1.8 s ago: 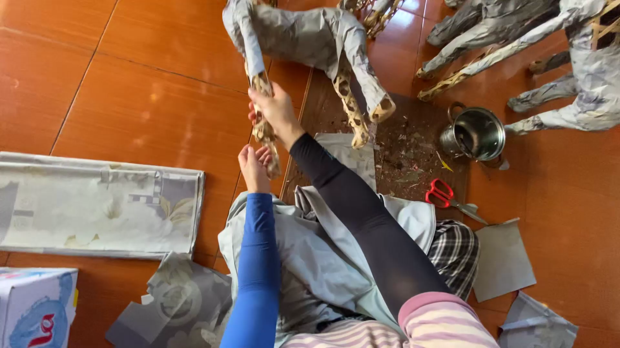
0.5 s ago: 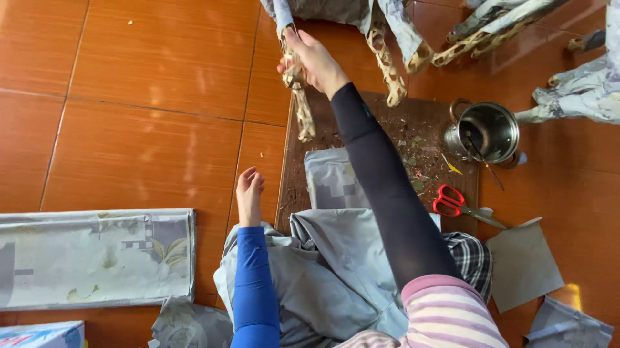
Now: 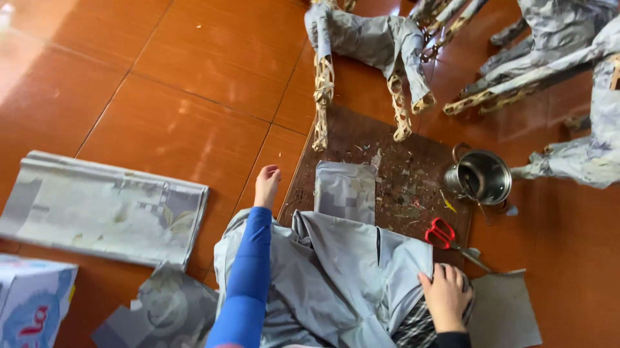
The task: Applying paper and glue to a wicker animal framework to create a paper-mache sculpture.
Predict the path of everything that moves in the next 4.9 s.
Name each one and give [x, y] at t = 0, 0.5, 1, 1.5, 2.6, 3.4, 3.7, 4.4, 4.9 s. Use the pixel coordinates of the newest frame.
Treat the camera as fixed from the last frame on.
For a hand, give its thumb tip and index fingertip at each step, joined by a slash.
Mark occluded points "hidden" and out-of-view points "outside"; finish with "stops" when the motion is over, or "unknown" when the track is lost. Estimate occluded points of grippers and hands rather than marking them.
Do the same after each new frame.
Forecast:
wicker animal frame partly covered in grey paper: [366, 46] [366, 46] [366, 46] [349, 50] [300, 117] [246, 153] stops
light grey cloth: [325, 276] [343, 279] [332, 281] [332, 281] [332, 281] [322, 286] [323, 295] [345, 290] [342, 290]
left hand: [278, 168]/[276, 164] [265, 196]/[260, 195] [300, 108]/[287, 90] [294, 75]/[289, 68] [253, 189]/[274, 153] [319, 253]/[308, 247] [318, 238]/[306, 241] outside [298, 265]/[303, 249]
right hand: [420, 275]/[436, 265] [481, 289]/[487, 283] [467, 302]/[475, 288] [343, 228]/[343, 212] [372, 174]/[352, 161] [341, 246]/[348, 249] [348, 260]/[355, 255] [473, 338]/[483, 331] [457, 341]/[472, 321]

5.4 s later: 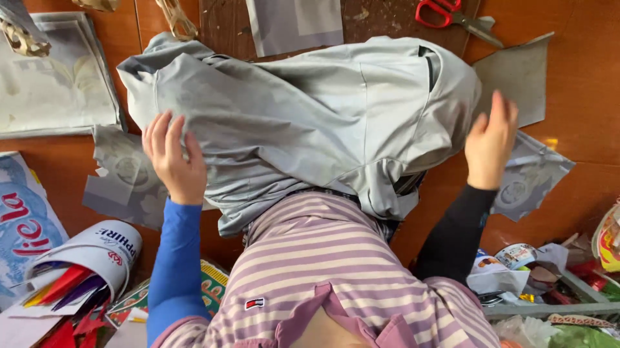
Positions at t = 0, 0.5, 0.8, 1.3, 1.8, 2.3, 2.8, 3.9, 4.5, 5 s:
rectangular grey patterned paper sheet: [295, 19] [295, 19] [295, 19] outside outside outside outside outside stops
wooden glue brush: hidden hidden hidden hidden outside outside outside [318, 41] [279, 49] outside
left hand: [187, 135]/[176, 116] [321, 192]/[323, 183] [310, 170]/[316, 156] [260, 22]/[237, 10] [243, 6]/outside outside [268, 15]/[267, 17] [255, 23]/[265, 21] [254, 22]/[262, 25] [252, 24]/[252, 34]
right hand: [482, 116]/[498, 92] [477, 112]/[480, 107] [482, 90]/[489, 82] [489, 15]/[493, 21] outside outside outside [342, 75]/[344, 58] [307, 89]/[303, 60] [317, 6]/outside

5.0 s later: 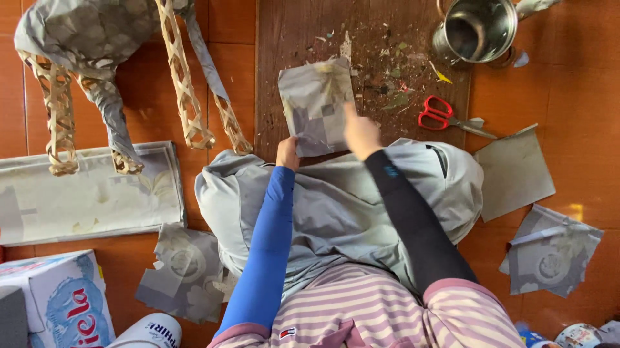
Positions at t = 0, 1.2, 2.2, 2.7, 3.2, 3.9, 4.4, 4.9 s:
wicker animal frame partly covered in grey paper: [102, 37] [115, 50] [194, 45] [194, 45] [194, 45] [195, 54] [195, 45] [193, 48]
rectangular grey patterned paper sheet: [317, 106] [352, 87] [270, 77] [267, 65] [264, 69] [267, 95] [276, 66] [274, 52]
wooden glue brush: [343, 97] [458, 31] stops
left hand: [296, 136]/[296, 142] [199, 62]/[202, 58] [184, 76]/[232, 70] [222, 84]/[231, 87] [225, 86]/[235, 88] [263, 33]/[255, 17] [272, 33]/[249, 6] [262, 38]/[241, 28]
right hand: [350, 119]/[347, 106] [391, 104]/[374, 97] outside/[278, 7] outside/[271, 0] [262, 21]/[271, 6] [256, 36]/[274, 13] [293, 85]/[264, 107] [268, 60]/[268, 62]

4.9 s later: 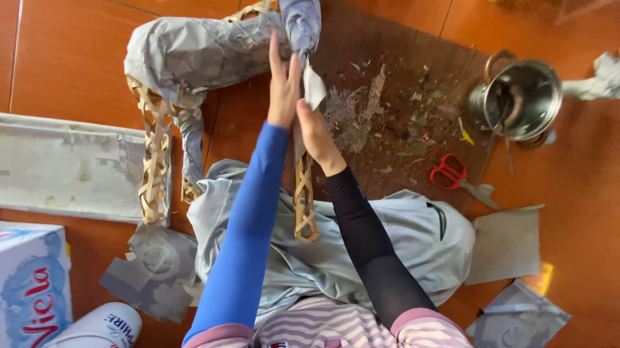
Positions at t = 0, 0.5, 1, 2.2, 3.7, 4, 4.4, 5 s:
wicker animal frame partly covered in grey paper: [215, 58] [219, 53] [215, 60] [294, 53] outside stops
rectangular grey patterned paper sheet: [308, 82] [303, 68] [320, 71] outside hidden hidden hidden hidden
white page with printed music notes: [206, 297] [206, 297] [206, 297] [206, 297] [213, 269] [177, 321] [226, 276] [334, 238]
white textbook page with blue picture: hidden hidden hidden hidden hidden [154, 314] [154, 314] [193, 258]
torn grey paper with rose pattern: [150, 271] [150, 271] [150, 271] [150, 271] [150, 271] [143, 267] [108, 247] [108, 247]
left hand: [297, 58]/[274, 36] [290, 109]/[297, 105] [331, 36]/[327, 45] [258, 124]/[266, 115] [210, 268]/[202, 267] [166, 316]/[167, 317] [218, 288]/[217, 280] [203, 266]/[198, 273]
right hand: [302, 102]/[298, 92] [295, 123]/[312, 90] [308, 152]/[300, 163] [458, 116]/[443, 95] [281, 292]/[272, 294] [280, 290]/[271, 289] [278, 262]/[265, 253] [357, 217]/[360, 192]

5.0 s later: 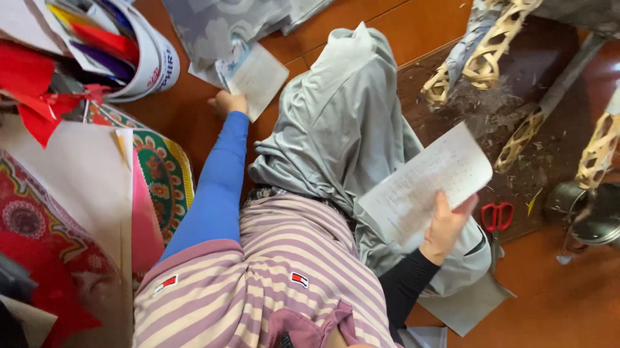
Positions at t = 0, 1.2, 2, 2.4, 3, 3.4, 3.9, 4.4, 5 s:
wicker animal frame partly covered in grey paper: [562, 24] [562, 24] [562, 24] [562, 24] [562, 24] [562, 24] outside outside [619, 24]
white page with printed music notes: [426, 186] [470, 247] [478, 213] [481, 199] [593, 86] [574, 29] [594, 21] [590, 33] [594, 32]
white textbook page with blue picture: [252, 77] [532, 145] [553, 152] [542, 158] outside outside outside outside [615, 48]
left hand: [244, 93]/[231, 93] [429, 141]/[436, 145] [431, 162]/[433, 159] [428, 155]/[431, 155] [491, 66]/[514, 39] [509, 38]/[534, 17] [514, 40]/[539, 21] [544, 16]/[508, 34] [537, 16]/[506, 37]
right hand: [443, 192]/[465, 180] [442, 215]/[446, 206] [452, 188]/[475, 186] [487, 197]/[543, 213] [616, 55]/outside [599, 2]/[614, 8] [527, 24]/outside [527, 26]/[575, 9] [554, 18]/[590, 9]

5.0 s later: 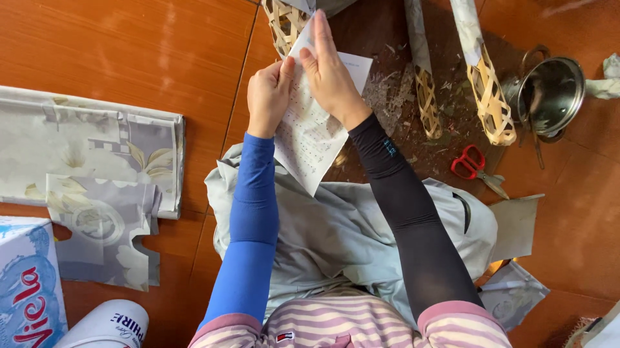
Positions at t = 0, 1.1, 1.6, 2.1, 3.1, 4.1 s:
wicker animal frame partly covered in grey paper: [349, 8] [350, 21] [365, 34] [376, 56] [401, 77] [395, 104]
white page with printed music notes: [312, 121] [306, 94] [317, 97] [329, 106] [321, 110] [327, 113]
white textbook page with blue picture: [351, 72] [315, 49] [317, 52] [333, 91] [319, 70] [343, 114]
left hand: [292, 59]/[292, 80] [327, 100]/[301, 72] [334, 100]/[301, 62] [332, 100]/[323, 81] [331, 98]/[320, 82] [338, 102]/[325, 84]
right hand: [303, 50]/[321, 10] [318, 54]/[310, 49] [360, 53]/[333, 32] [374, 138]/[361, 138] [329, 125]/[330, 103] [347, 143]/[361, 128]

